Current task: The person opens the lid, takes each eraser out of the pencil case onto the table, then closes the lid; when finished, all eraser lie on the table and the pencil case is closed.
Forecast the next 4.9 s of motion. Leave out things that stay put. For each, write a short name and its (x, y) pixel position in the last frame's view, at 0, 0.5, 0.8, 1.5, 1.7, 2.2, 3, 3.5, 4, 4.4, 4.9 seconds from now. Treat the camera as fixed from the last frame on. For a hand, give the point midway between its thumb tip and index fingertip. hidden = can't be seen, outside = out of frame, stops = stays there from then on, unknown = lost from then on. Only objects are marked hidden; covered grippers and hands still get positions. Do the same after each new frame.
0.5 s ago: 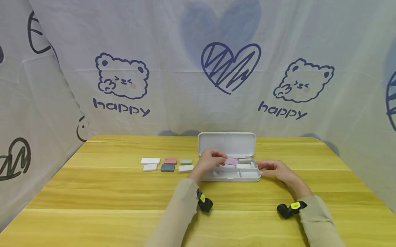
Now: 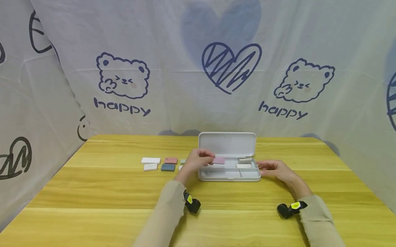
light pink eraser: (218, 161) (205, 160) (197, 161) (190, 172) (189, 174) stops
left hand: (212, 156) (199, 156) (192, 157) (185, 167) (184, 169) (182, 171) (186, 161) (196, 159) (208, 158) (216, 156) (226, 156)

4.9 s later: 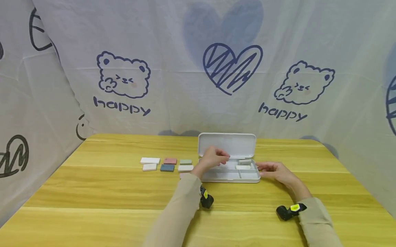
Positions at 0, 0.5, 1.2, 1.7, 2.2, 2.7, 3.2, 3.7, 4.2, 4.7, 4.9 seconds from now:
white eraser: (243, 167) (243, 167) (243, 167) (243, 167) (244, 167) (244, 166) (244, 167) (244, 164) (242, 161) (236, 160) (231, 159)
left hand: (226, 156) (232, 158) (234, 164) (234, 165) (234, 165) (235, 165) (236, 165) (236, 162) (234, 158) (228, 156) (224, 157)

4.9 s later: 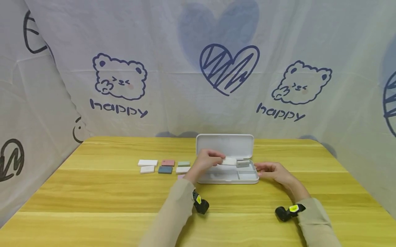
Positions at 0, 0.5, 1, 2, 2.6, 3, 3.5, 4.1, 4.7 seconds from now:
white eraser: (229, 161) (214, 163) (200, 164) (173, 171) (167, 176) stops
left hand: (222, 158) (207, 159) (193, 161) (168, 166) (163, 171) (161, 172) (161, 169) (169, 163) (190, 160)

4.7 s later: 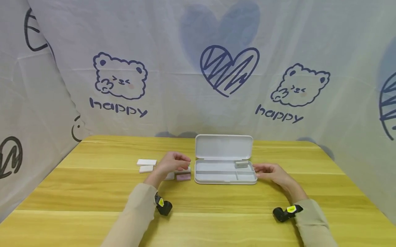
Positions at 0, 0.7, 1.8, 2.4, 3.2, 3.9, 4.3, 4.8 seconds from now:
left hand: (189, 160) (210, 160) (230, 158) (235, 162) (236, 166) (235, 164) (233, 160) (230, 158)

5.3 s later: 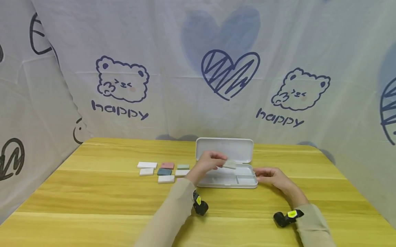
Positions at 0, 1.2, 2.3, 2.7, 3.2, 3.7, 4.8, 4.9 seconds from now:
gray eraser: (230, 164) (196, 167) (150, 171) (146, 176) (145, 179) stops
left hand: (223, 158) (190, 162) (148, 166) (145, 171) (143, 174) (141, 173) (156, 161) (160, 161)

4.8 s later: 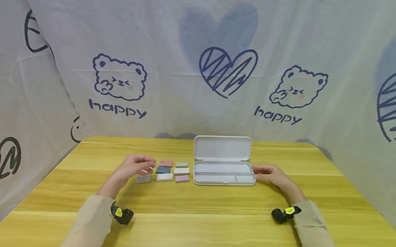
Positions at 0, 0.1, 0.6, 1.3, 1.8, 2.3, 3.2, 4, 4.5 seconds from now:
white pencil case lid: (223, 148) (223, 148) (223, 148) (223, 148) (223, 148) (223, 148) (223, 148) (224, 150) (225, 160)
left hand: (155, 160) (158, 160) (174, 158) (194, 153) (200, 145) (203, 136) (209, 134) (211, 140) (211, 154)

